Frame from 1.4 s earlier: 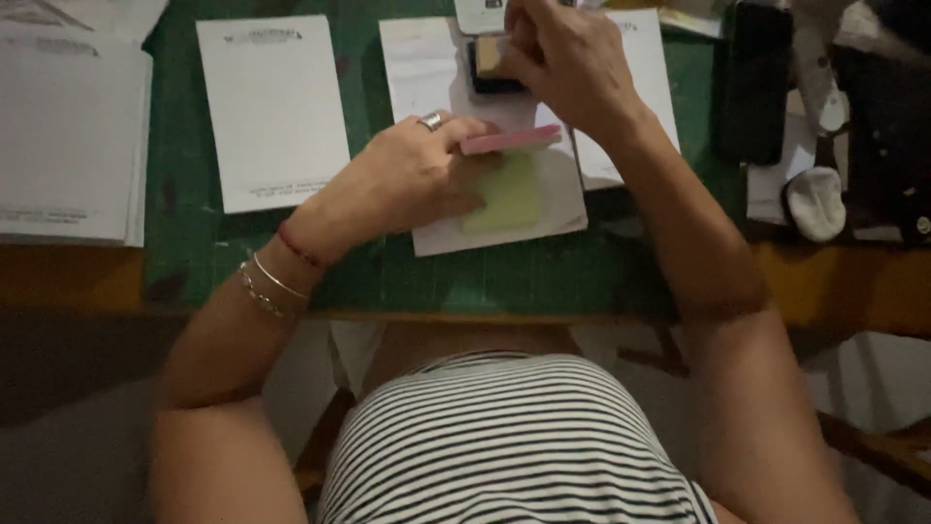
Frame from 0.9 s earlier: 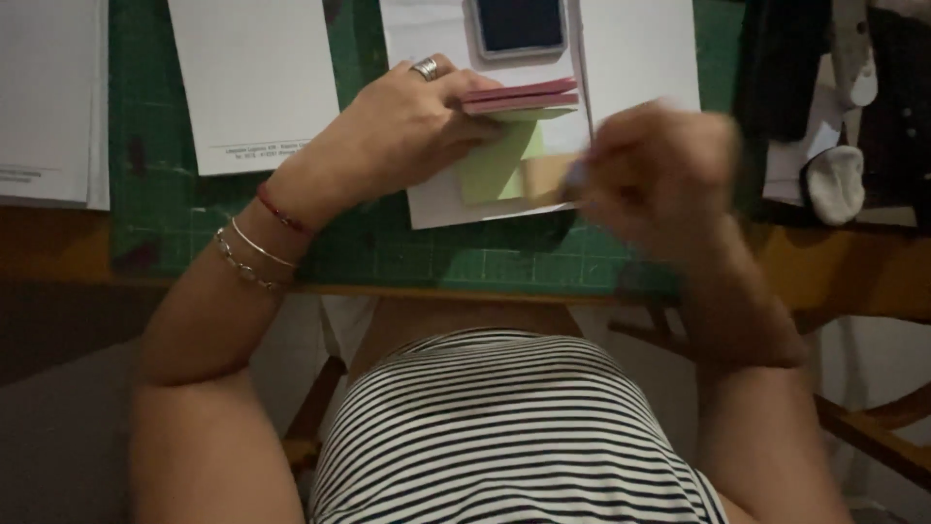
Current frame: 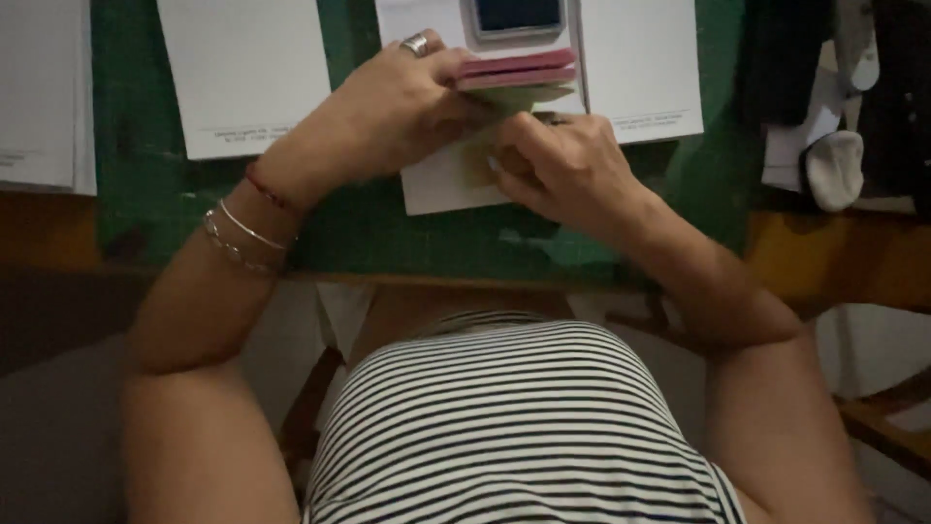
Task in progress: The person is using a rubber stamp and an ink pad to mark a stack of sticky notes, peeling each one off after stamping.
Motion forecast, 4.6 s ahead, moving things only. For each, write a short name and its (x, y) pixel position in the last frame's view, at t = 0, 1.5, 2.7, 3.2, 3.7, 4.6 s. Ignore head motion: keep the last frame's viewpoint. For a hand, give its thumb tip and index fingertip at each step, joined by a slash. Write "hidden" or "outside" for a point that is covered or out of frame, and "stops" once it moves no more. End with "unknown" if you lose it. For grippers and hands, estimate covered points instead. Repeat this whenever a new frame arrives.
wooden rubber stamp: (512, 157) (598, 128) outside outside outside outside
pink and green sticky note pad: (509, 102) (511, 117) (526, 143) (523, 137) stops
left hand: (486, 121)/(500, 103) (487, 153)/(504, 92) (504, 149)/(513, 138) (484, 112)/(548, 107) (483, 124)/(538, 118) (483, 129)/(537, 118)
right hand: (499, 152)/(519, 150) (621, 111)/(642, 99) outside outside outside outside

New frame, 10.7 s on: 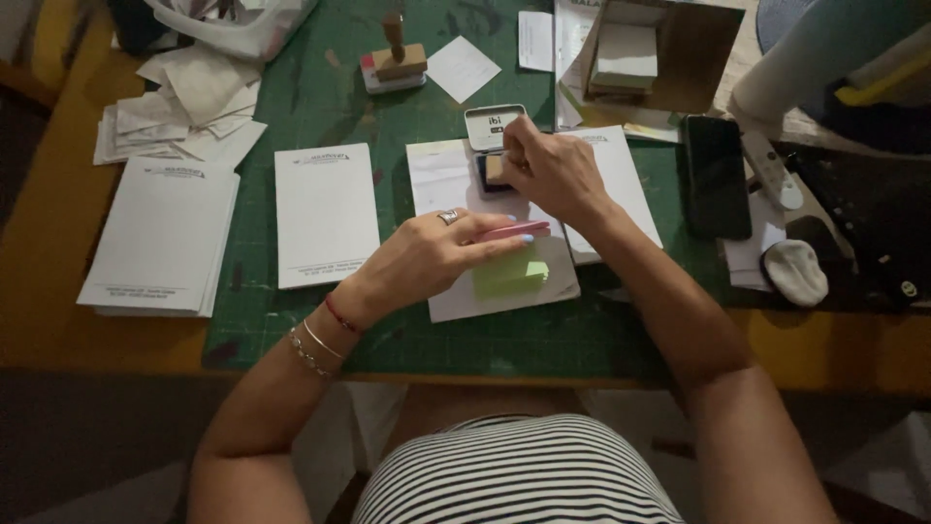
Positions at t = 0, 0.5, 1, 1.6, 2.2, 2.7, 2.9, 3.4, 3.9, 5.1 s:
right hand: (509, 165)/(513, 143) (510, 164)/(513, 139) (509, 164)/(513, 141) (506, 167)/(509, 143) (506, 162)/(512, 140) (510, 160)/(513, 137) (508, 164)/(511, 136) (507, 159)/(511, 133) (507, 158)/(501, 128) (507, 160)/(505, 124)

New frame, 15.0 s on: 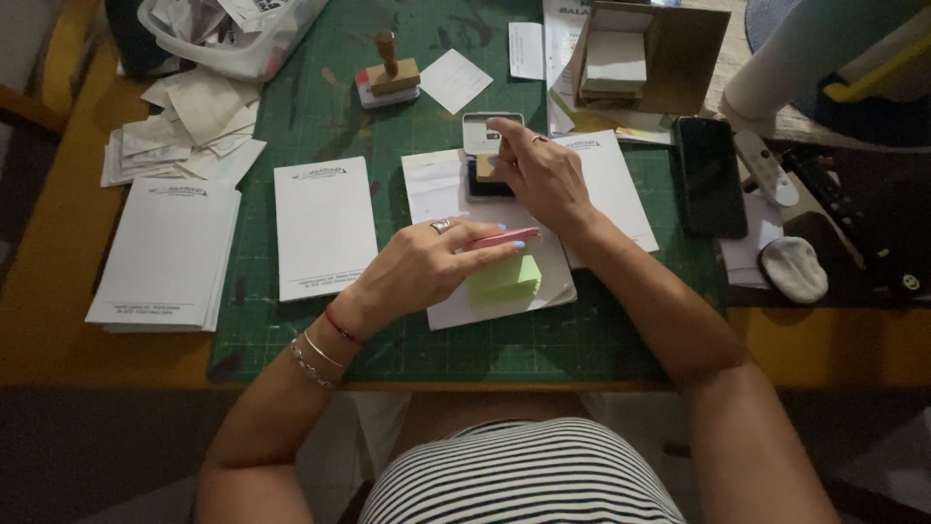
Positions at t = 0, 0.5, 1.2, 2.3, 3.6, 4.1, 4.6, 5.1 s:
wooden rubber stamp: (489, 167) (502, 152) (530, 282) (511, 291) (578, 275) (587, 273) (586, 275) (592, 287)
left hand: (483, 266)/(516, 254) (485, 250)/(526, 243) (483, 250)/(501, 229) (484, 265)/(492, 258) (483, 283)/(498, 244) (487, 318)/(498, 246) (483, 294)/(497, 245) (476, 280)/(494, 250)
right hand: (499, 161)/(495, 122) (508, 150)/(514, 111) (539, 269)/(549, 257) (517, 279)/(526, 280) (586, 244)/(612, 247) (593, 251)/(621, 239) (595, 255)/(616, 238) (596, 263)/(615, 249)

